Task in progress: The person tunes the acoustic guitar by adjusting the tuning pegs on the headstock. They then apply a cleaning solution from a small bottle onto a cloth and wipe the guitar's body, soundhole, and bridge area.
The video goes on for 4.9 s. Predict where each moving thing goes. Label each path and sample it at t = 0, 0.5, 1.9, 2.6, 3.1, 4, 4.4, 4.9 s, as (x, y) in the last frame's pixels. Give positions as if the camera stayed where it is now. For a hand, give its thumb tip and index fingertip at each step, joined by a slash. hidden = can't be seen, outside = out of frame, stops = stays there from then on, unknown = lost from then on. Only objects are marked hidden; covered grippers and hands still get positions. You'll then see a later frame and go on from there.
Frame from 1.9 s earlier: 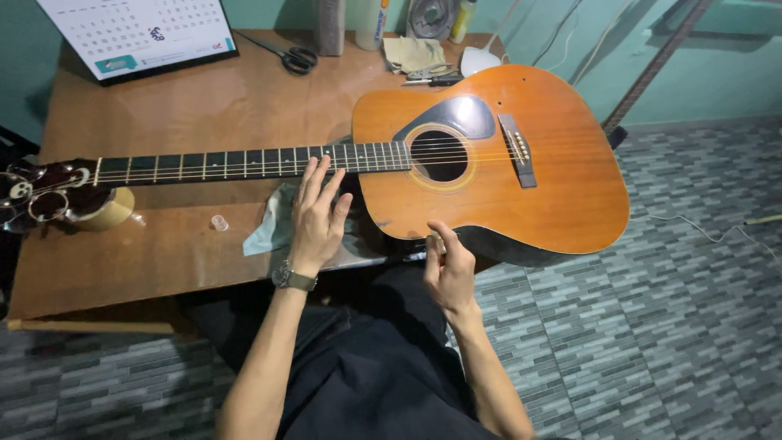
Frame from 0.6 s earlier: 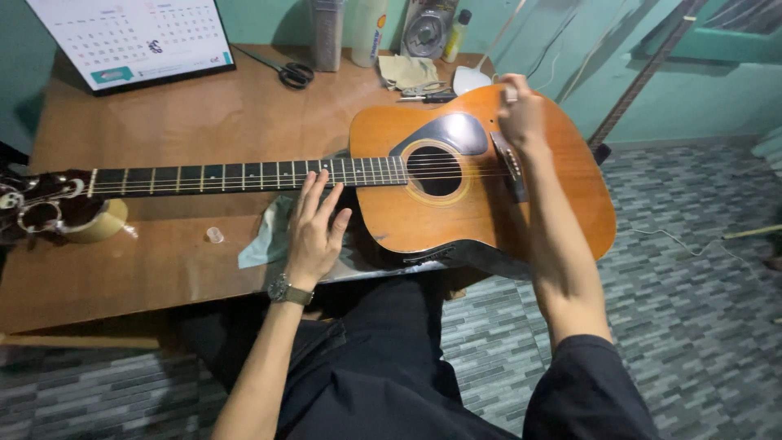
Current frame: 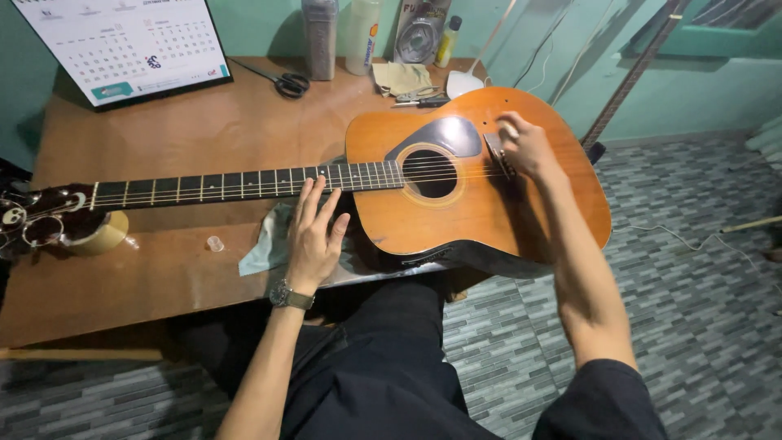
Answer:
small spray bottle with white top: (507, 132) (486, 106) (497, 246) (421, 239) (247, 245) (246, 246) (289, 233) (266, 103)
small clear bottle cap: (215, 243) (215, 243) (215, 243) (215, 243) (222, 240) (239, 233) hidden hidden
left hand: (348, 215)/(340, 190) (349, 216)/(341, 190) (317, 289)/(304, 258) (275, 302)/(254, 279) (226, 255)/(203, 236) (246, 238)/(234, 219) (272, 249)/(239, 207) (265, 246)/(267, 237)
right hand: (500, 131)/(494, 119) (476, 106)/(470, 89) (490, 245)/(491, 223) (417, 245)/(416, 216) (238, 244)/(234, 224) (254, 256)/(241, 207) (278, 238)/(270, 211) (261, 109)/(258, 94)

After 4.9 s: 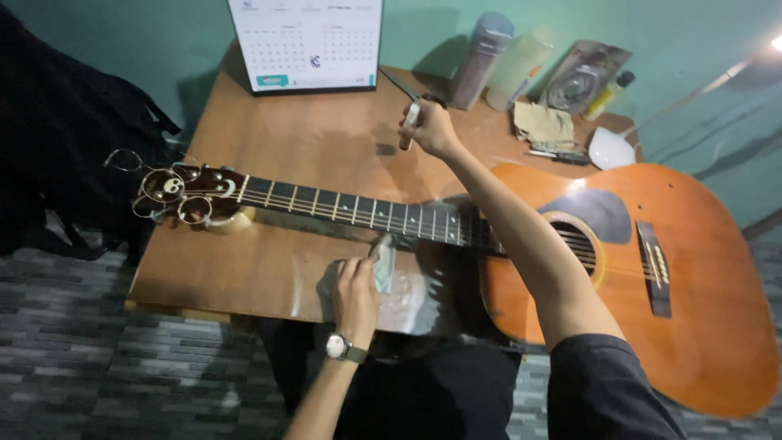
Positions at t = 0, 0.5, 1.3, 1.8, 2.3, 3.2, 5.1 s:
beige cleaning cloth: (542, 123) (542, 123) (561, 102) (638, 171) (580, 321) (694, 362) hidden
light blue cloth: (382, 265) (383, 250) (387, 235) stops
clear plastic wrapper: hidden (438, 133) (583, 65) (564, 97) (547, 127) stops
left hand: (370, 271)/(375, 263) (375, 249)/(372, 241) (432, 254)/(436, 247) (596, 202)/(521, 146) (618, 402)/(615, 351) (548, 339)/(553, 330) (429, 218)/(430, 244)
right hand: (401, 130)/(403, 114) (443, 128)/(444, 106) (604, 80)/(591, 79) (722, 116)/(711, 112) (603, 364)/(605, 321) (731, 351)/outside unknown

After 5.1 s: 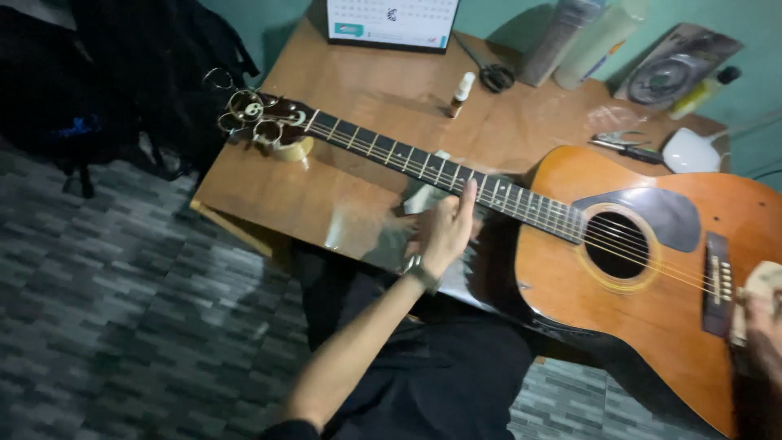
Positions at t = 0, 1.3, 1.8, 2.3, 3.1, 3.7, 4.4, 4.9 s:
beige cleaning cloth: hidden (731, 263) (752, 270) outside (726, 233) (572, 176) (594, 183) (547, 150)
left hand: (469, 188)/(465, 217) (511, 221)/(487, 180) (511, 223)/(486, 183) (511, 221)/(485, 181) (514, 216)/(485, 181) (512, 220)/(487, 178) stops

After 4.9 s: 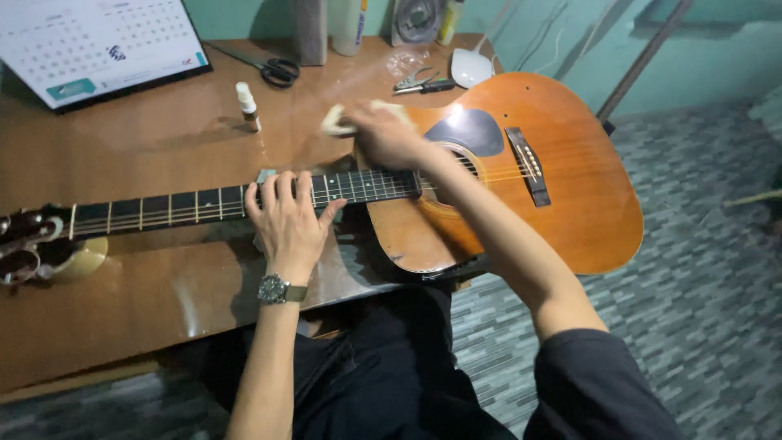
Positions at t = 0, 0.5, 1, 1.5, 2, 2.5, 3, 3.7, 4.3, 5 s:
beige cleaning cloth: (354, 119) (359, 139) (356, 153) (457, 111) (401, 104) (573, 88) (591, 97) (587, 116) (407, 225) (444, 225)
right hand: (371, 134)/(349, 119) (368, 166)/(349, 164) (384, 163)/(371, 165) (463, 131)/(462, 124) (413, 115)/(417, 120) (560, 95)/(570, 82) (586, 114)/(576, 100) (582, 140)/(580, 128) (424, 254)/(406, 222) (461, 259)/(444, 234)

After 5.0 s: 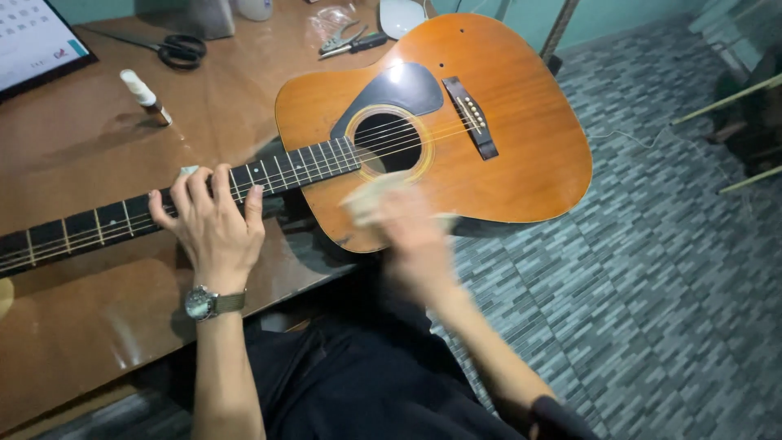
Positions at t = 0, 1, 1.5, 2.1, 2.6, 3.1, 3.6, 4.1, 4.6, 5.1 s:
beige cleaning cloth: (379, 198) (486, 168) (442, 162) (435, 172) (456, 179) (451, 176) (449, 155) (445, 167) (444, 169) (439, 175)
left hand: (258, 186)/(225, 166) (262, 185)/(233, 172) (261, 185)/(232, 172) (261, 185)/(228, 166) (264, 185)/(224, 159) (268, 186)/(233, 163) (437, 195)/(439, 167) (452, 198)/(437, 159) (449, 192)/(433, 163) (448, 194)/(423, 170)
right hand: (403, 230)/(380, 207) (488, 203)/(477, 170) (432, 194)/(425, 158) (432, 210)/(416, 179) (491, 160)/(493, 141) (436, 212)/(441, 176) (440, 190)/(444, 154) (447, 186)/(454, 145) (445, 188)/(449, 150) (448, 177)/(449, 146)

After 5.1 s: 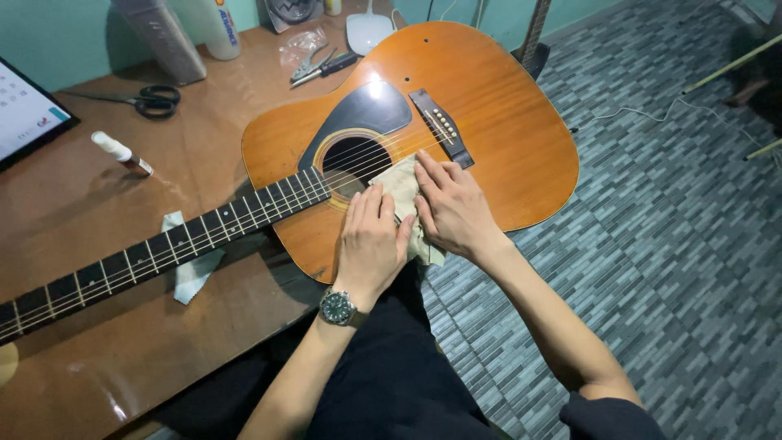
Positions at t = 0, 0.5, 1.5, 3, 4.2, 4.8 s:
beige cleaning cloth: (407, 198) (407, 180) (412, 198) (388, 173) (371, 147) (401, 146)
left hand: (415, 217)/(390, 195) (423, 218)/(402, 185) (389, 150)/(378, 136) (369, 147)/(371, 139) (328, 107)/(348, 102) (345, 120)/(362, 120)
right hand: (416, 198)/(415, 167) (419, 194)/(423, 168) (429, 160)/(423, 148) (369, 194)/(389, 152) (392, 177)/(409, 158) (417, 153)/(429, 149)

